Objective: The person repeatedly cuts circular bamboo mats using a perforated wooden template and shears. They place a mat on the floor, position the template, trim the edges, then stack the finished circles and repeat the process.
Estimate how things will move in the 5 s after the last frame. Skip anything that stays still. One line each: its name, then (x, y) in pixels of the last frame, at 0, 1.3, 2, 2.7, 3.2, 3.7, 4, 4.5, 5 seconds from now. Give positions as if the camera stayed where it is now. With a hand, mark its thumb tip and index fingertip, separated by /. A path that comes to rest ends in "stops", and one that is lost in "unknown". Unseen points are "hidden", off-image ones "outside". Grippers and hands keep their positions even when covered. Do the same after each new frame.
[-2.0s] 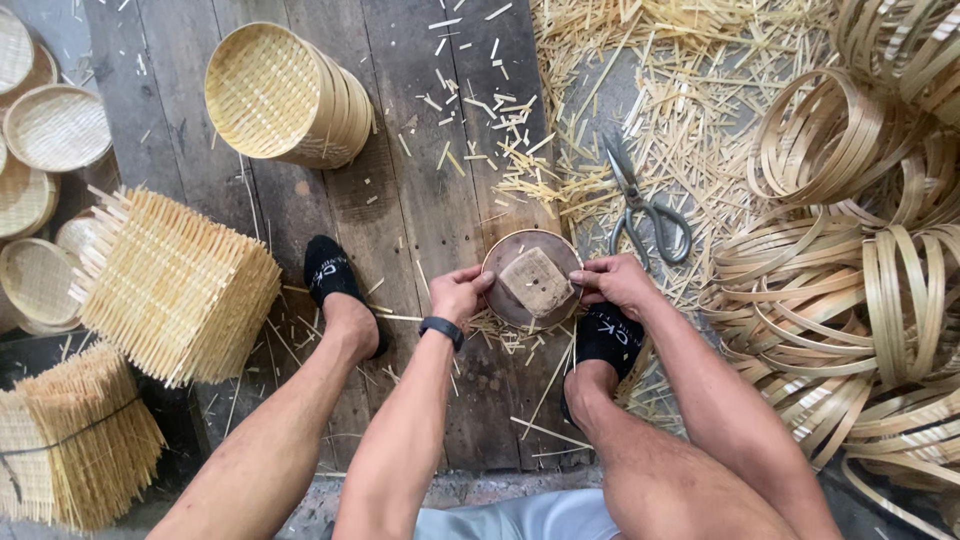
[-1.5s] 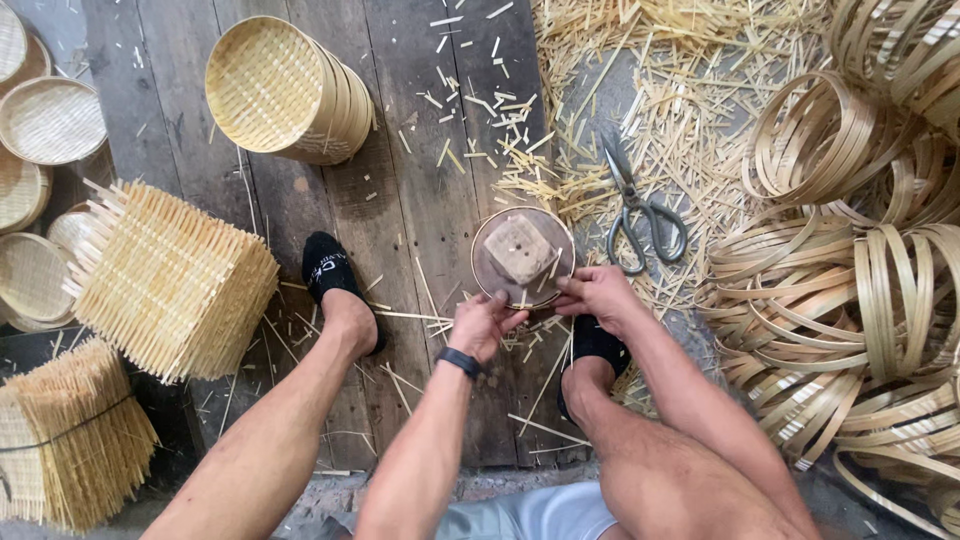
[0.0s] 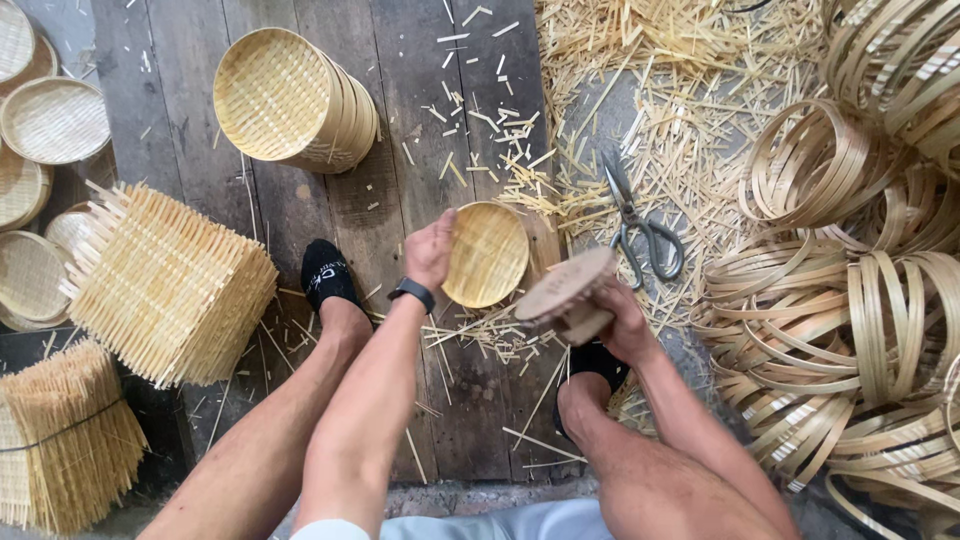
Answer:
round perforated wooden template: (570, 295) (586, 308) (521, 248) (515, 240) hidden hidden hidden hidden hidden
round woven bamboo tray: (483, 253) (273, 92) stops
woven bamboo mat: (153, 280) (153, 280) (153, 280) (159, 274) (486, 250) (499, 246) (486, 246) stops
bunch of thin bamboo rings: (810, 165) (810, 165) (810, 165) (810, 165) (810, 165) (810, 165) (810, 165) (772, 151) (718, 147)
left hand: (453, 211)/(456, 240) (321, 150)/(327, 141) (477, 251)/(483, 258) (206, 278)/(187, 270) (498, 308)/(514, 286) (453, 258)/(445, 249) (443, 264)/(434, 256) stops
right hand: (598, 295)/(569, 280) (614, 299)/(589, 294) (564, 253)/(549, 252) (576, 283)/(569, 284) (568, 250)/(557, 249) (554, 256)/(557, 245) (598, 225)/(607, 219) (758, 214)/(762, 232) (681, 210)/(683, 200)

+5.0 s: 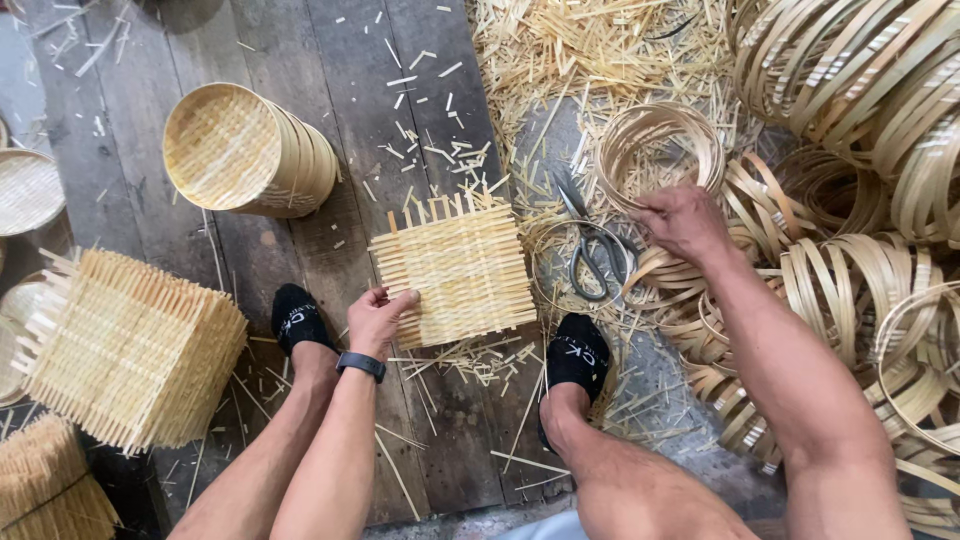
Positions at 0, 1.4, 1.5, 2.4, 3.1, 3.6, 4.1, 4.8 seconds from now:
thin bamboo ring: hidden (528, 353) (531, 352) (505, 324) (477, 269) (470, 270) (468, 264) (477, 263)
left hand: (412, 293)/(401, 287) (468, 226)/(502, 287) (467, 223)/(497, 291) (453, 272)/(442, 300) (426, 267)/(419, 256) (419, 276)/(413, 268) (421, 273)/(412, 262) (428, 278)/(420, 265)
right hand: (635, 219)/(637, 210) (505, 297)/(500, 277) (507, 297)/(498, 280) (549, 257)/(581, 289) (523, 249)/(529, 240) (516, 251)/(522, 241) (512, 238)/(517, 235) (520, 240)/(528, 235)

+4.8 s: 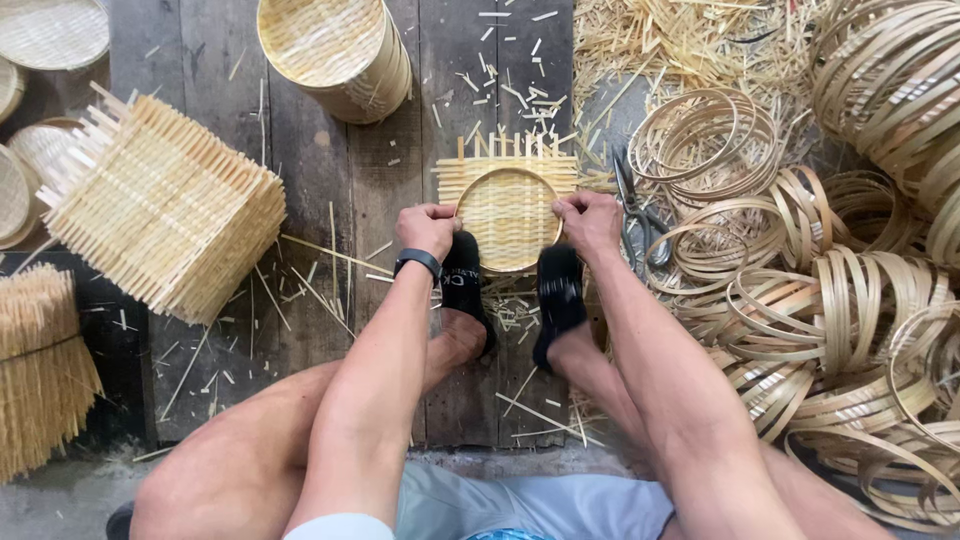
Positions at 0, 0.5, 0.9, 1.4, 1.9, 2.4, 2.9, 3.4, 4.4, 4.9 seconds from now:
round perforated wooden template: hidden hidden hidden hidden (510, 223) (491, 234) (504, 226) (507, 234) (523, 246) (519, 247)
woven bamboo mat: (507, 213) (521, 198) (527, 197) (512, 225) (519, 208) (503, 231) (514, 214) (519, 221) (530, 234) (527, 236)
large metal shears: (631, 212) (631, 212) (631, 212) (631, 212) (631, 212) (618, 211) (621, 244) (588, 263) (579, 244) (577, 253)
thin bamboo ring: (509, 219) (516, 222) (522, 226) (514, 242) (512, 219) (491, 234) (503, 226) (507, 234) (523, 246) (517, 247)
left hand: (457, 223)/(451, 209) (508, 181)/(505, 172) (507, 181)/(509, 179) (503, 187)/(501, 190) (509, 197)/(494, 179) (477, 277)/(483, 264) (531, 257)/(490, 196) (537, 272)/(493, 209) (524, 274)/(520, 207) (514, 276)/(519, 209)
right hand: (556, 206)/(564, 204) (489, 286)/(492, 208) (497, 280)/(492, 224) (524, 190)/(520, 189) (652, 193)/(654, 192) (611, 246)/(611, 238) (614, 281)/(625, 270) (565, 280)/(575, 277) (590, 266)/(619, 252) (590, 274)/(614, 261)

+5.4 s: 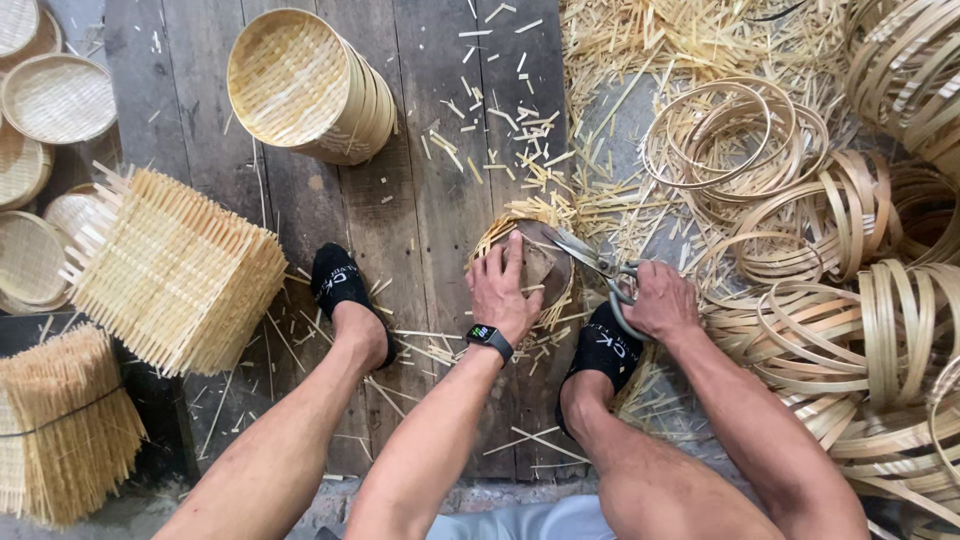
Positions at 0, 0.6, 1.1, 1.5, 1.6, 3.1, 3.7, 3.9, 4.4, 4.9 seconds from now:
large metal shears: (606, 267) (609, 260) (605, 256) (603, 249) (591, 247) (605, 256) (592, 248) (602, 250) (618, 245) (636, 231)
left hand: (538, 293)/(515, 230) (527, 298)/(522, 233) (554, 291)/(509, 235) (537, 304)/(530, 241) (532, 310)/(540, 247) (545, 288)/(514, 237) (532, 309)/(543, 253) (523, 313)/(536, 250) (534, 315)/(527, 247) (519, 238)/(515, 231)
right hand: (621, 295)/(646, 282) (631, 273)/(647, 269) (622, 276)/(646, 261) (618, 268)/(645, 253) (616, 265)/(638, 253) (629, 276)/(643, 256) (618, 273)/(641, 251) (626, 265)/(640, 256) (633, 270)/(651, 267) (572, 263)/(577, 256)

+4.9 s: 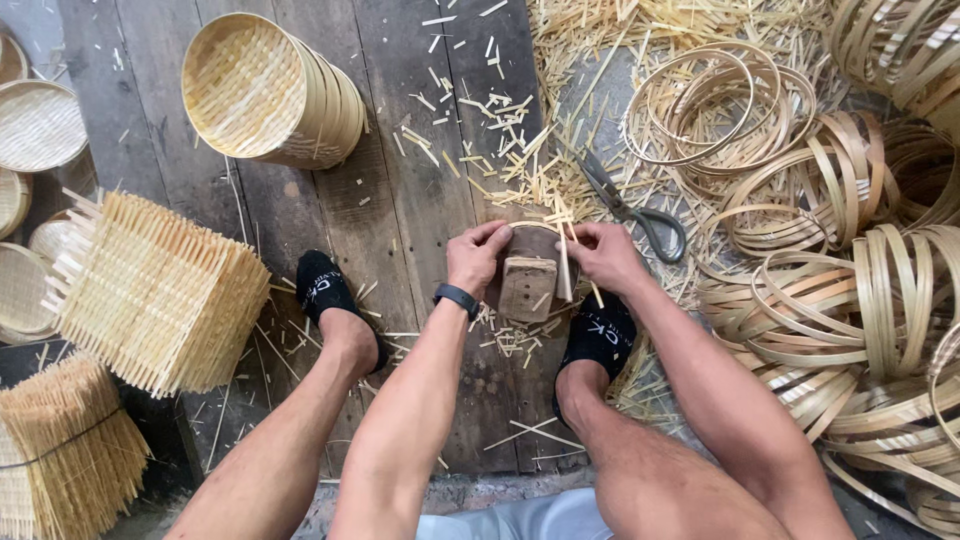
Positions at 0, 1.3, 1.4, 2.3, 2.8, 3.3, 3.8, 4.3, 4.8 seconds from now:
round perforated wooden template: (530, 274) (525, 265) (516, 256) (540, 267) (568, 303) (581, 288) (586, 289) (587, 289) (555, 274)
woven bamboo mat: (530, 266) (525, 271) (516, 259) (519, 250) (464, 247) (402, 149) (243, 82) (247, 84) (238, 82)
thin bamboo ring: (530, 266) (525, 271) (516, 259) (519, 250) (464, 247) (402, 149) (243, 82) (247, 84) (238, 82)
left hand: (507, 228)/(502, 222) (486, 271)/(485, 272) (495, 283)/(495, 284) (505, 251)/(504, 233) (489, 256)/(460, 226) (406, 224)/(418, 207) (288, 144)/(294, 132) (302, 143)/(311, 121) (403, 186)/(384, 159)
right hand: (563, 249)/(568, 242) (569, 252)/(562, 256) (563, 274)/(559, 280) (529, 277)/(529, 267) (585, 309)/(568, 287) (602, 290)/(579, 287) (607, 289)/(585, 284) (608, 288)/(585, 285) (572, 284)/(556, 267)

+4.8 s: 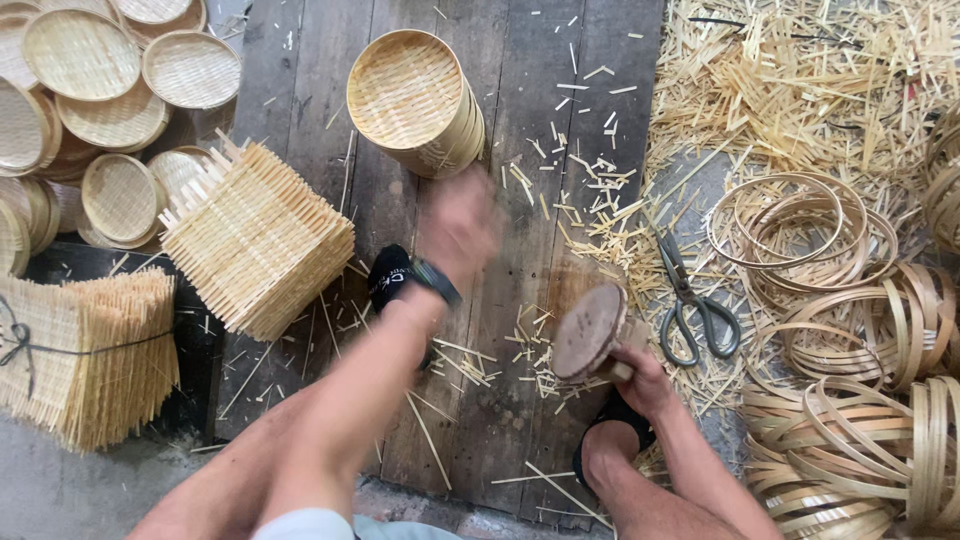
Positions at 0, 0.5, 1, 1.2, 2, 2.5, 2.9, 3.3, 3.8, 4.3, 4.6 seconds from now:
round perforated wooden template: (597, 334) (558, 296) (557, 292) (557, 292) hidden hidden hidden hidden hidden hidden hidden
woven bamboo mat: (247, 234) (247, 234) (250, 227) (244, 224) (550, 295) stops
thin bamboo ring: (775, 220) (775, 220) (775, 220) (775, 220) (775, 220) (775, 220) (801, 245) (851, 259) (702, 303) (602, 408) (596, 431)
left hand: (497, 212)/(489, 184) (499, 272)/(493, 252) (288, 249)/(269, 221) (188, 186)/(193, 181) (503, 293)/(495, 279) (482, 286)/(453, 263) (454, 249)/(434, 227) (536, 271)/(531, 255) (575, 252)/(607, 249) (565, 281)/(570, 314) (558, 258)/(555, 327)
right hand: (615, 348)/(601, 328) (605, 314)/(599, 309) (609, 335)/(601, 335) (610, 335)/(601, 335) (590, 308)/(598, 296) (712, 274)/(735, 256) (763, 286)/(763, 288) (828, 291)/(829, 303) (681, 386)/(672, 380) (581, 341)/(574, 315) (575, 343)/(558, 323)

